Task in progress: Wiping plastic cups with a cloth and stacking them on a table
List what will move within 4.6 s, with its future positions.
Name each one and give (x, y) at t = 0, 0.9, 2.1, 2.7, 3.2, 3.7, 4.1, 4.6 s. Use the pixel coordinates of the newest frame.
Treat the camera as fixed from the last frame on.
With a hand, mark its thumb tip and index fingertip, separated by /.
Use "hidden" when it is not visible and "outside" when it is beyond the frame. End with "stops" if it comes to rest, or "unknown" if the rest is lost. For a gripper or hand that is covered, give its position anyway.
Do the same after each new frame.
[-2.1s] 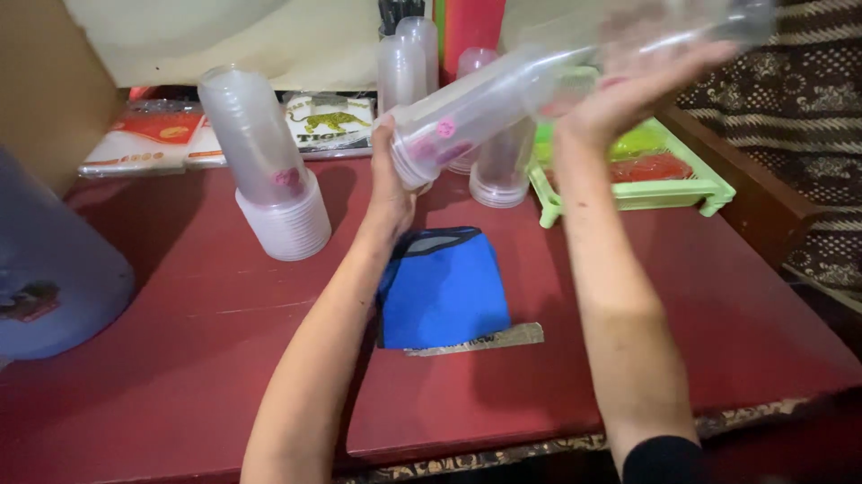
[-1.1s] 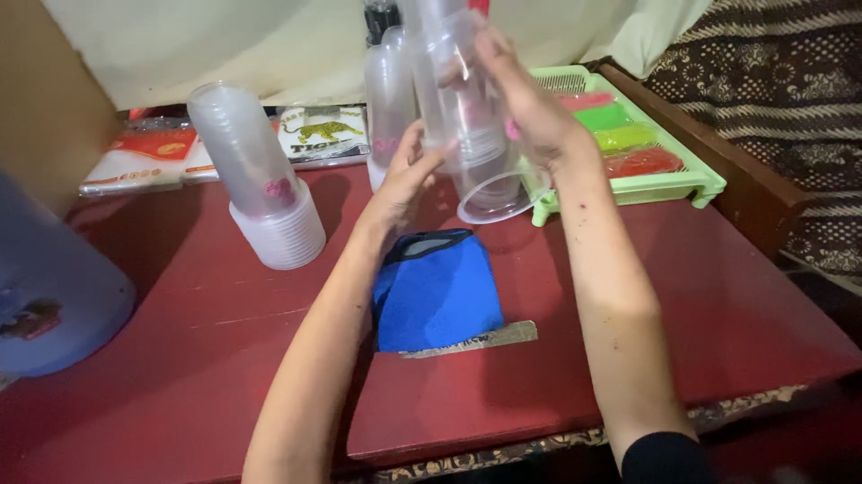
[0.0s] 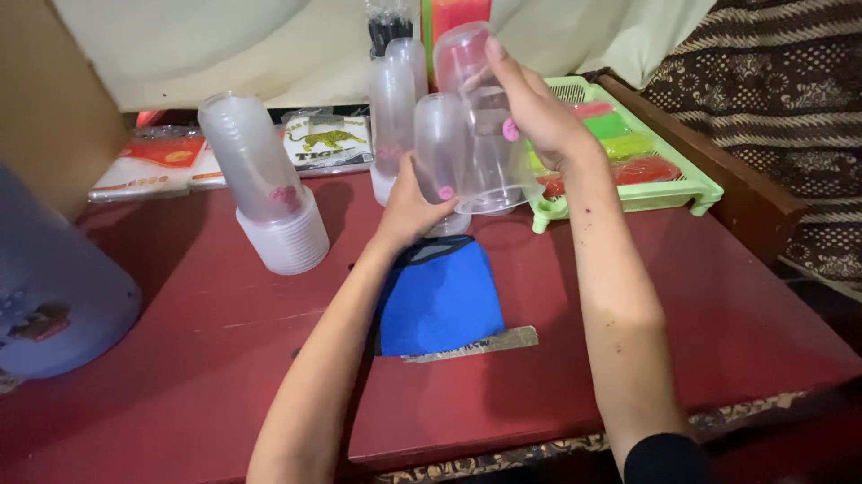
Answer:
clear plastic cup with pink sticker: (482, 118) (448, 46) (384, 103) (384, 96) (367, 101) (373, 104) (375, 105) (381, 99)
left hand: (459, 198)/(424, 157) (470, 121)/(352, 63) (330, 57)/(408, 93) (366, 88)/(426, 109) (321, 44)/(386, 67) (334, 44)/(373, 66) (330, 47)/(363, 53) (305, 40)/(333, 64)
right hand: (493, 42)/(464, 91) outside (413, 138)/(424, 203) (415, 58)/(430, 151) (401, 114)/(443, 157) (416, 116)/(434, 127) (435, 65)/(432, 99) (415, 353)/(399, 283)

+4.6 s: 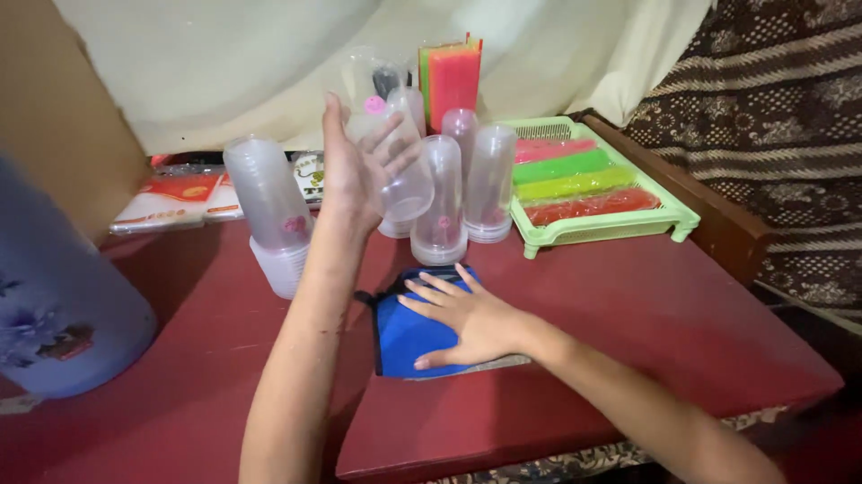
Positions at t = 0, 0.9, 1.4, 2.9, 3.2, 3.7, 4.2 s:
clear plastic cup with pink sticker: (388, 137) (404, 259) (417, 274) (455, 269) stops
blue cloth with black trim: (431, 324) (480, 240) (450, 277) (484, 267) (477, 273) (475, 269) (481, 267)
left hand: (327, 91)/(347, 108) (376, 211)/(347, 192) (387, 253)/(362, 212) (435, 250)/(423, 233) (451, 256)/(442, 226) (422, 250)/(426, 226) (426, 252)/(435, 226)
right hand: (417, 364)/(402, 300) (485, 229)/(447, 235) (439, 279)/(459, 217) (480, 230)/(477, 229) (470, 235)/(470, 227) (472, 231)/(472, 224) (479, 222)/(469, 221)

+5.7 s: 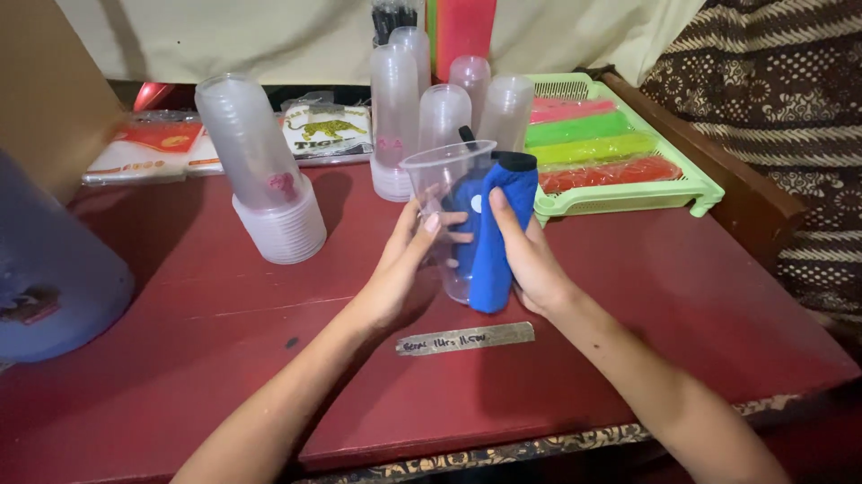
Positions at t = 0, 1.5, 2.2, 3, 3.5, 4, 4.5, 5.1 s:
clear plastic cup with pink sticker: (458, 222) (459, 230) (455, 232) (446, 231) (417, 219) (429, 218) (444, 241) (413, 258)
blue cloth with black trim: (493, 231) (462, 265) (456, 275) (456, 275) (444, 242) (467, 222) (498, 237) (477, 267)
left hand: (433, 215)/(436, 185) (436, 221)/(437, 208) (439, 209)/(450, 198) (450, 231)/(430, 202) (396, 199)/(383, 179) (440, 215)/(395, 170) (466, 271)/(455, 191) (480, 298)/(491, 235)
right hand: (491, 184)/(479, 183) (443, 277)/(426, 212) (454, 268)/(433, 202) (455, 256)/(439, 192) (460, 222)/(457, 199) (493, 193)/(475, 184) (554, 170)/(525, 136) (478, 235)/(476, 162)

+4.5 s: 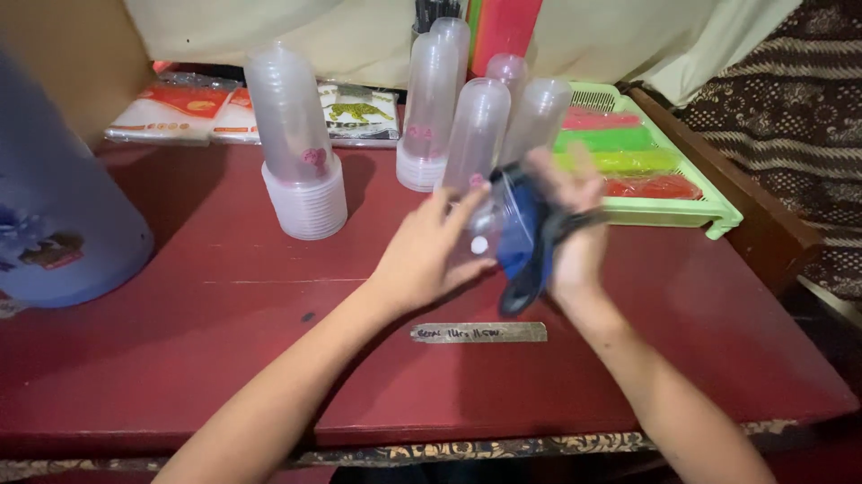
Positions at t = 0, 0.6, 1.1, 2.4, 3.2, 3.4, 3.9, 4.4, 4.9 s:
clear plastic cup with pink sticker: (471, 235) (440, 248) (421, 243) (427, 244) (421, 241) (426, 238) (429, 242) (434, 247) (440, 252)
blue cloth with black trim: (528, 237) (510, 263) (485, 230) (518, 214) (523, 219) (530, 205) (516, 224) (504, 230) (495, 238)
left hand: (489, 267)/(488, 187) (502, 295)/(520, 234) (486, 258)/(463, 196) (500, 268)/(469, 185) (494, 263)/(460, 187) (499, 260)/(463, 182) (501, 260)/(462, 197) (494, 267)/(466, 203) (486, 291)/(485, 223)
right hand: (594, 175)/(566, 139) (518, 231)/(518, 159) (471, 270)/(474, 186) (539, 171)/(531, 163) (560, 216)/(537, 182) (587, 189)/(542, 164) (560, 210)/(511, 197) (510, 235)/(494, 167) (477, 232)/(498, 176)

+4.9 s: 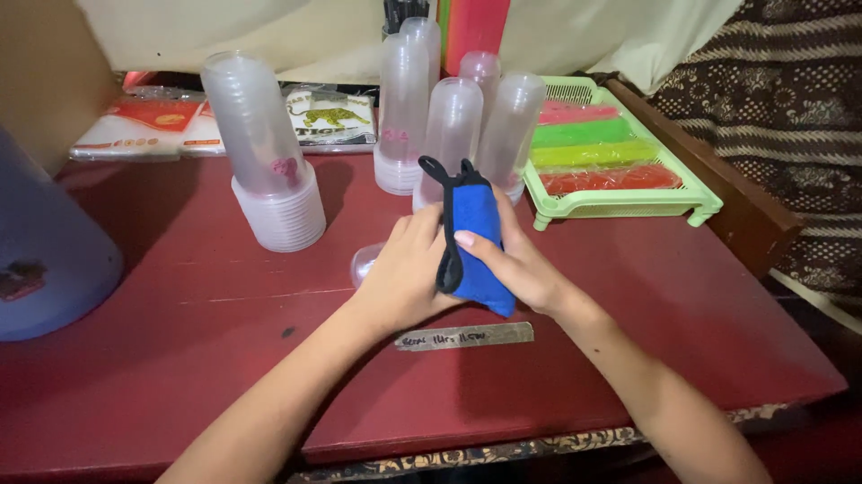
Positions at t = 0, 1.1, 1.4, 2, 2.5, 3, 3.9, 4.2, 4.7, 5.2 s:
clear plastic cup with pink sticker: (420, 255) (427, 248) (433, 225) (430, 233) (417, 253) (430, 232) (435, 239) (464, 228) (454, 208) (465, 205)
blue cloth with black trim: (474, 239) (500, 218) (508, 235) (496, 227) (470, 270) (511, 222) (491, 233) (553, 178) (559, 187) (431, 265)
left hand: (469, 292)/(464, 224) (400, 168)/(419, 212) (385, 186)/(394, 155) (366, 178)/(384, 210) (368, 184)/(376, 215) (383, 193)/(391, 172) (384, 189)/(410, 227) (439, 217)/(437, 241) (429, 202)/(459, 228) (438, 217)/(463, 224)
right hand: (456, 234)/(475, 176) (487, 226)/(516, 157) (518, 182)/(486, 196) (481, 240)/(523, 179) (455, 351)/(463, 244) (505, 189)/(487, 193) (491, 245)/(511, 173) (588, 172)/(572, 144) (549, 225)/(566, 205) (443, 321)/(402, 275)

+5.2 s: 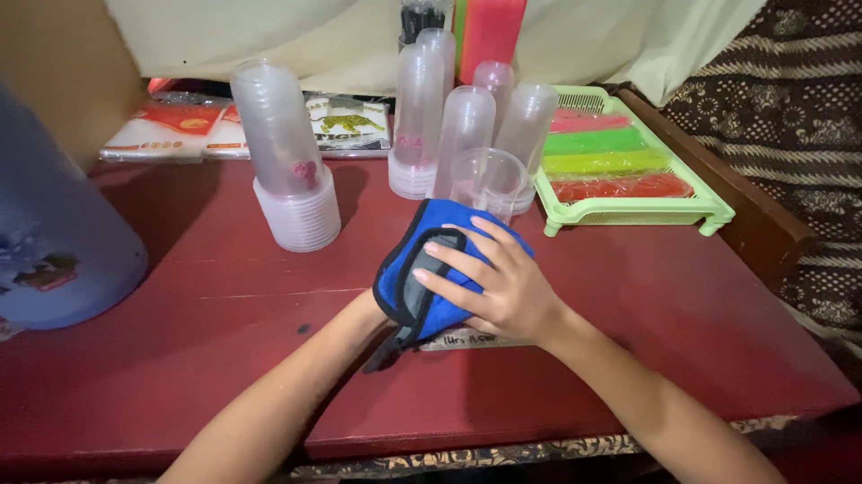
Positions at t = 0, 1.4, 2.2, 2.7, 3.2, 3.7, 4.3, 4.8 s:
clear plastic cup with pink sticker: (477, 212) (382, 147) (337, 128) (333, 125) (388, 159) (470, 199) stops
blue cloth with black trim: (444, 269) (448, 274) (440, 269) (484, 208) (440, 303) (459, 317) stops
left hand: (451, 224)/(474, 231) (393, 183)/(369, 154) (353, 169)/(328, 132) (350, 173)/(325, 134) (404, 185)/(378, 147) (443, 226)/(444, 197) (428, 210)/(434, 188) (431, 216)/(440, 199)
right hand: (455, 323)/(416, 278) (433, 304)/(430, 268) (446, 325)/(441, 248) (496, 234)/(490, 218) (436, 349)/(427, 317) (480, 235)/(476, 255) (471, 241)/(511, 255) (467, 250)/(510, 259)

